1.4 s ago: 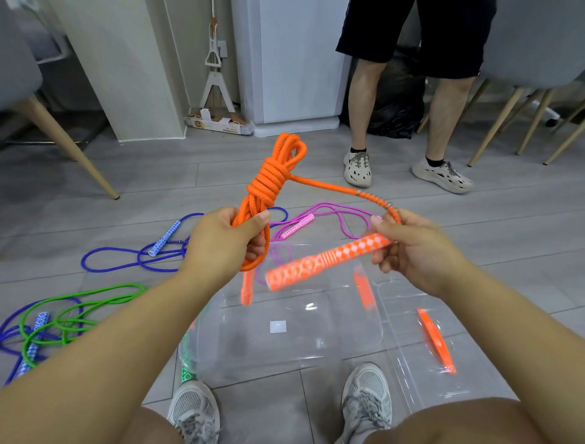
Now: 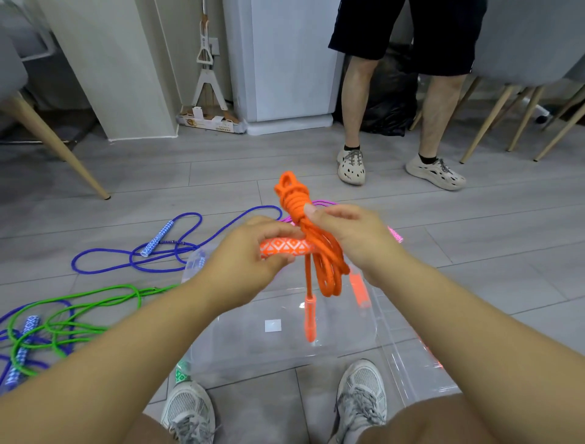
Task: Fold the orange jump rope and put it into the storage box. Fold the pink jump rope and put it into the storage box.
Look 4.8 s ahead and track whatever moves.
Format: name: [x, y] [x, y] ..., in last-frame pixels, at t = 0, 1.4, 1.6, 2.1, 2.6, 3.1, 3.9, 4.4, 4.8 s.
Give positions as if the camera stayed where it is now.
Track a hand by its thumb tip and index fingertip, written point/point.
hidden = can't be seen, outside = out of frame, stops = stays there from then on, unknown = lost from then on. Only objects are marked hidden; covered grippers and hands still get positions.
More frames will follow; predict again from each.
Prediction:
orange jump rope: [309, 224] [354, 224] [341, 225] [330, 242] [354, 224] [369, 213] [379, 201] [356, 299] [352, 301]
left hand: [294, 254]/[306, 233] [242, 299]/[279, 272] [287, 284]/[279, 280] [259, 246]/[252, 252] [249, 249]/[245, 262] [252, 250]/[253, 255] [306, 230]/[306, 232] [308, 247]/[308, 248] [300, 234]/[300, 236]
right hand: [294, 198]/[301, 216] [347, 224]/[372, 192] [335, 216]/[363, 189] [354, 214]/[347, 208] [393, 200]/[389, 191] [413, 188]/[408, 180] [397, 197]/[399, 188] [379, 306]/[372, 296] [371, 278]/[372, 277]

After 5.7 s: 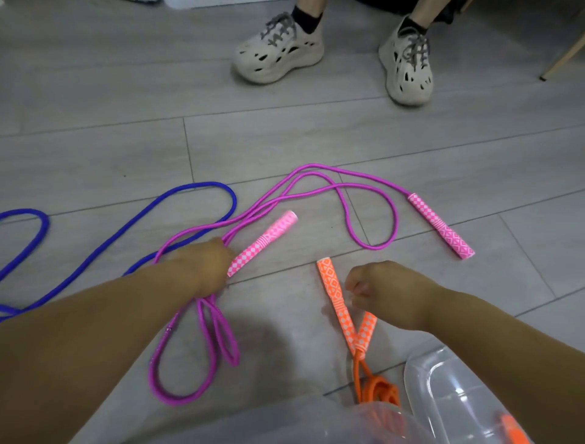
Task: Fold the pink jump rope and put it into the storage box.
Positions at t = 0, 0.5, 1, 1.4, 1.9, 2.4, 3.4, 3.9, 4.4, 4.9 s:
pink jump rope: [265, 233] [266, 236] [244, 333] hidden hidden hidden hidden hidden hidden hidden
left hand: [222, 277]/[225, 268] [232, 270]/[247, 245] unknown
right hand: [347, 298]/[344, 290] [320, 289]/[316, 216] unknown

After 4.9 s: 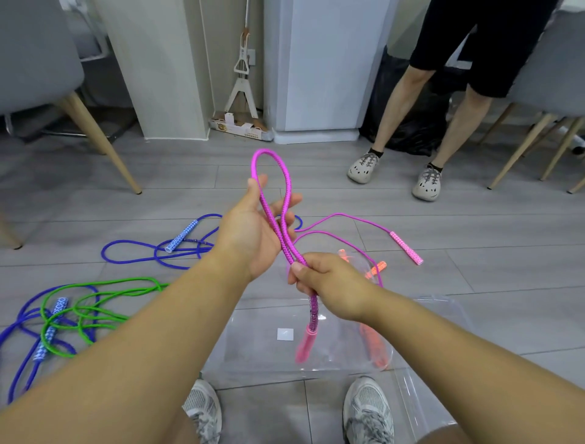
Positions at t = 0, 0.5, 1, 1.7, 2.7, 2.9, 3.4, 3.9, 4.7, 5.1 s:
pink jump rope: [285, 233] [256, 236] [257, 264] [294, 237] [285, 217] [284, 215] [252, 212] [251, 213] [297, 232] [270, 214]
left hand: [259, 177]/[279, 178] [241, 172]/[247, 188] [252, 183]/[254, 200] [299, 207]/[301, 227] [300, 199]/[289, 217] [304, 207]/[293, 219] [252, 183]/[258, 199] [257, 182]/[256, 200] [310, 236]/[309, 230] [288, 211]/[279, 214]
right hand: [292, 263]/[291, 281] [339, 274]/[345, 291] [341, 255]/[340, 265] [324, 219]/[323, 230] [313, 230]/[305, 227] [310, 236]/[301, 230] [355, 263]/[354, 273] [366, 243]/[369, 249] [320, 222]/[318, 232] [380, 233]/[392, 250]

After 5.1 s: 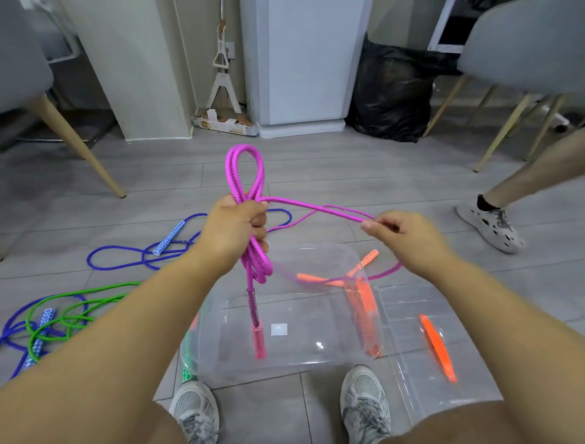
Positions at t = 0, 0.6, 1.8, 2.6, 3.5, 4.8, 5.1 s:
pink jump rope: [249, 211] [275, 209] [241, 208] [279, 226] [259, 209] [241, 199] [263, 210]
left hand: [267, 206]/[257, 210] [295, 201]/[286, 215] [244, 168]/[245, 191] [320, 237]/[287, 241] [272, 195]/[265, 211] [258, 168]/[247, 193] [299, 215]/[283, 227]
right hand: [362, 222]/[375, 239] [326, 196]/[328, 194] [359, 240]/[364, 253] [310, 219]/[304, 233] [354, 208]/[355, 217] [373, 244]/[372, 251] [327, 230]/[326, 241]

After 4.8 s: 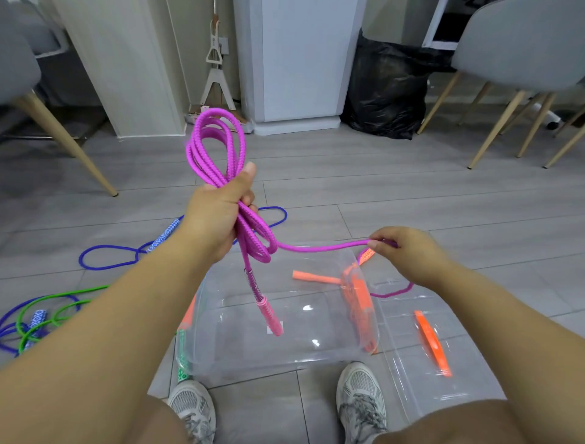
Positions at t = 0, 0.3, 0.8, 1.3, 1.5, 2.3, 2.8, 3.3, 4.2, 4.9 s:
pink jump rope: [236, 197] [258, 209] [282, 223] [244, 206] [238, 204] [277, 205] [250, 205] [239, 198] [275, 221] [311, 245]
left hand: [252, 166]/[241, 191] [295, 213]/[279, 226] [316, 251]/[302, 245] [268, 200]/[257, 211] [257, 190]/[248, 201] [302, 188]/[293, 202] [261, 171]/[259, 190] [261, 173]/[251, 197] [293, 235]/[285, 237] [318, 277]/[311, 268]
right hand: [369, 242]/[368, 249] [323, 228]/[322, 240] [296, 208]/[296, 229] [355, 223]/[357, 234] [376, 215]/[374, 227] [308, 214]/[308, 221] [362, 242]/[360, 252] [357, 245]/[362, 253] [337, 230]/[334, 233] [328, 221]/[325, 220]

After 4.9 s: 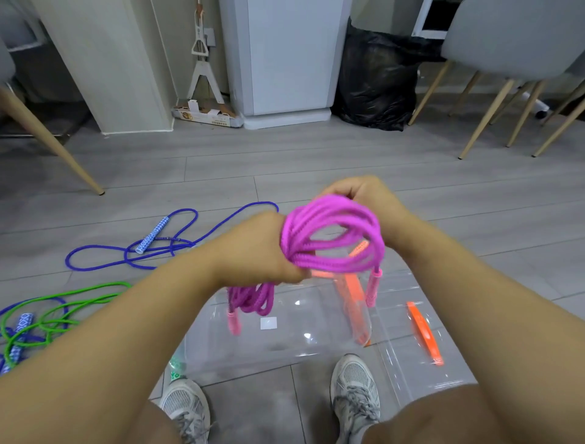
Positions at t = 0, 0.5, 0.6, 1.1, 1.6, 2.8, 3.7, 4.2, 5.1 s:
pink jump rope: [297, 240] [257, 209] [247, 212] [293, 254] [286, 219] [306, 261] [260, 211] [271, 211] [293, 206]
left hand: [305, 273]/[297, 264] [273, 194]/[265, 201] [265, 197]/[257, 205] [316, 278]/[293, 268] [297, 235]/[293, 210] [325, 285]/[304, 275] [285, 203]/[275, 207] [275, 204]/[279, 205] [309, 231]/[303, 202]
right hand: [314, 215]/[311, 214] [291, 241]/[299, 250] [293, 246]/[301, 254] [295, 203]/[292, 206] [318, 219]/[309, 228] [314, 235]/[317, 235] [297, 240]/[292, 244] [287, 204]/[289, 223] [296, 181]/[302, 185]

